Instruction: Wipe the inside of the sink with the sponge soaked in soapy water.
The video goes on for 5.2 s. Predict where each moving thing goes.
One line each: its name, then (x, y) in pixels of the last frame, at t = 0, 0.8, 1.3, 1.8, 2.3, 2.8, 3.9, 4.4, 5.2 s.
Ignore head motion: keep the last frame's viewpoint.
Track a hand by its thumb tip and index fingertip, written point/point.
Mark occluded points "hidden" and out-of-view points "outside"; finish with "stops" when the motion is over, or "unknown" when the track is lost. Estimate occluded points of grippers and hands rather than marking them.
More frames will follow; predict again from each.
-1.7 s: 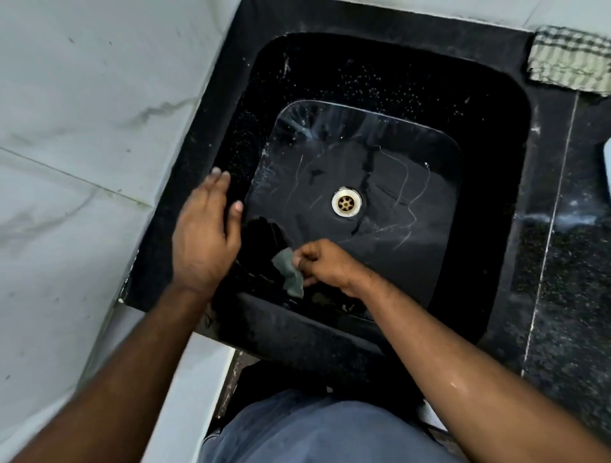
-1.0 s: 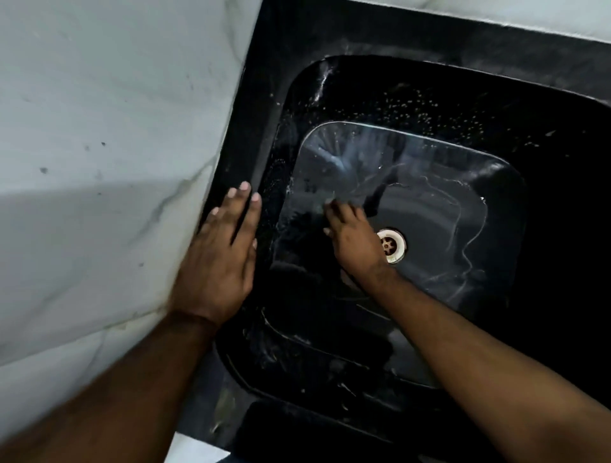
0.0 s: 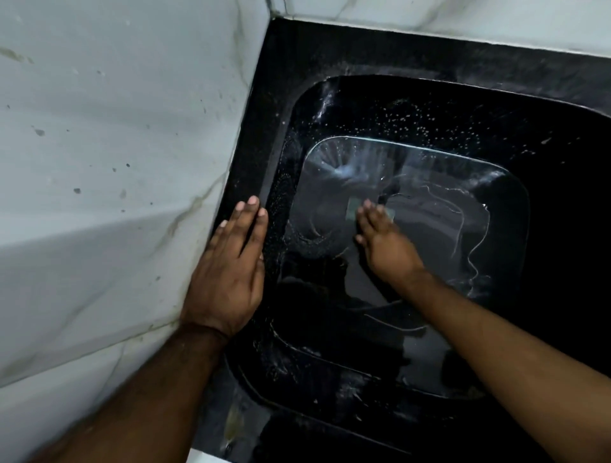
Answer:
small green scouring sponge: (367, 210) (359, 161) (361, 158) (349, 198) (331, 217) (346, 175) (347, 282) (340, 319) (327, 279)
right hand: (360, 240)/(363, 211) (344, 182)/(350, 158) (342, 178)/(354, 153) (337, 223)/(339, 198) (321, 239)/(320, 215) (340, 197)/(339, 172) (360, 320)/(348, 295) (349, 351)/(338, 335) (324, 300)/(314, 280)

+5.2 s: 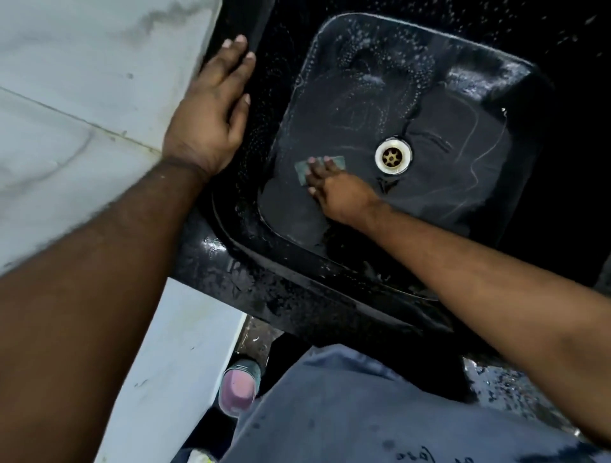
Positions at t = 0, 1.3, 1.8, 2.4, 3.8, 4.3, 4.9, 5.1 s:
small green scouring sponge: (319, 169) (411, 213) (439, 213) (450, 134) (463, 54) (456, 52) (438, 53) (452, 115)
right hand: (312, 188)/(306, 171) (406, 231)/(396, 208) (427, 244)/(424, 208) (408, 169)/(433, 132) (440, 71)/(444, 53) (432, 67)/(439, 50) (425, 70)/(428, 52) (438, 137)/(438, 113)

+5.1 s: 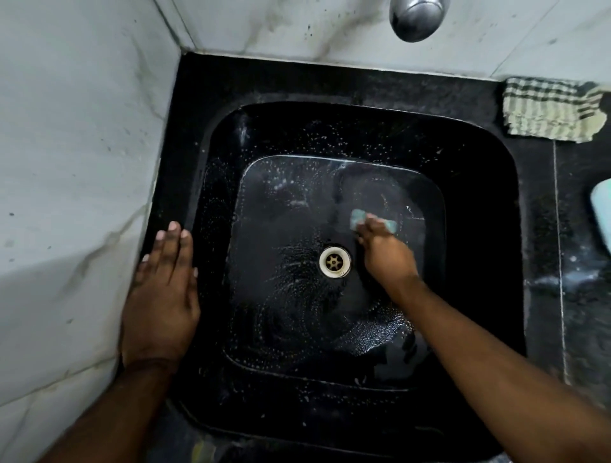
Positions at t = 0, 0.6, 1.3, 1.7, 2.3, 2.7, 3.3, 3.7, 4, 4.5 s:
small green scouring sponge: (372, 222) (422, 227) (424, 189) (415, 220) (427, 218) (421, 255) (402, 248) (398, 253) (389, 295) (408, 297)
right hand: (367, 242)/(361, 221) (411, 246)/(417, 224) (414, 203)/(428, 183) (407, 236)/(413, 214) (411, 231)/(419, 219) (411, 268)/(415, 244) (395, 269)/(392, 251) (390, 268)/(390, 245) (382, 301)/(382, 290) (387, 322)/(402, 293)

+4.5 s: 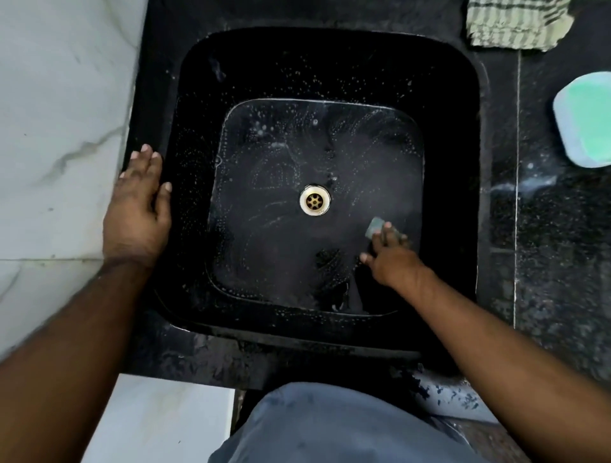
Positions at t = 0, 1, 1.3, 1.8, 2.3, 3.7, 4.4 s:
small green scouring sponge: (384, 231) (402, 205) (391, 230) (382, 216) (376, 225) (377, 225) (404, 237)
left hand: (163, 185)/(155, 154) (162, 186)/(154, 155) (162, 186)/(154, 156) (161, 187)/(153, 156) (163, 185)/(154, 155) (382, 266)/(386, 234) (404, 263)/(414, 231)
right hand: (363, 254)/(379, 229) (360, 234)/(392, 203) (357, 269)/(385, 228) (361, 239)/(381, 214) (357, 253)/(371, 222) (481, 161)/(490, 122) (483, 162)/(492, 123)

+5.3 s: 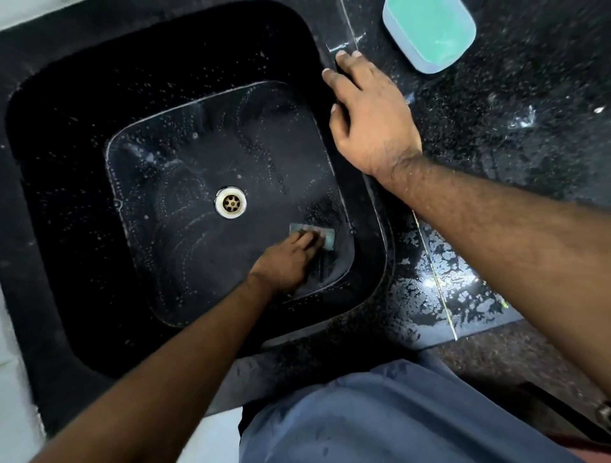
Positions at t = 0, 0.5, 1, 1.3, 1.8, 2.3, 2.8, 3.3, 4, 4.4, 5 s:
small green scouring sponge: (312, 236) (331, 230) (322, 239) (318, 258) (316, 247) (243, 268) (320, 184) (330, 142) (338, 130) (307, 89) (315, 98)
left hand: (307, 261)/(323, 231) (320, 251)/(346, 233) (299, 250)/(328, 238) (297, 274)/(324, 261) (296, 266)/(321, 243) (233, 293)/(250, 267) (351, 189)/(332, 176) (321, 154)/(336, 153) (318, 148)/(346, 138) (291, 82)/(334, 86) (301, 104)/(335, 102)
right hand: (339, 106)/(333, 68) (349, 179)/(342, 172) (351, 175)/(349, 178) (350, 175)/(349, 177) (348, 176)/(348, 178) (349, 176)/(347, 179) (348, 177)/(349, 180) (352, 170)/(337, 133) (368, 146)/(362, 110) (344, 66)/(337, 48) (347, 67)/(336, 43)

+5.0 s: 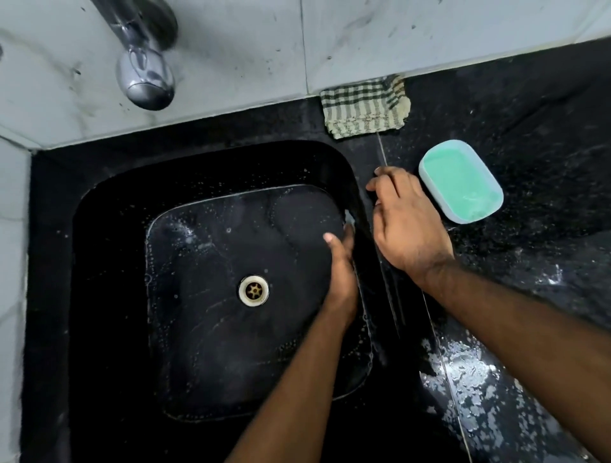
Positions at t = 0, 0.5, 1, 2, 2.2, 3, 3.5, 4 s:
small green scouring sponge: (349, 221) (348, 207) (359, 219) (357, 258) (371, 320) (372, 301) (375, 350) (378, 399)
left hand: (337, 229)/(366, 222) (332, 208)/(357, 207) (332, 231)/(360, 221) (355, 263)/(373, 256) (357, 317)/(387, 314) (347, 307)/(376, 303) (373, 325)/(403, 340) (377, 360)/(383, 376)
right hand: (383, 209)/(375, 187) (382, 206)/(375, 185) (383, 208)/(375, 188) (409, 280)/(399, 244) stops

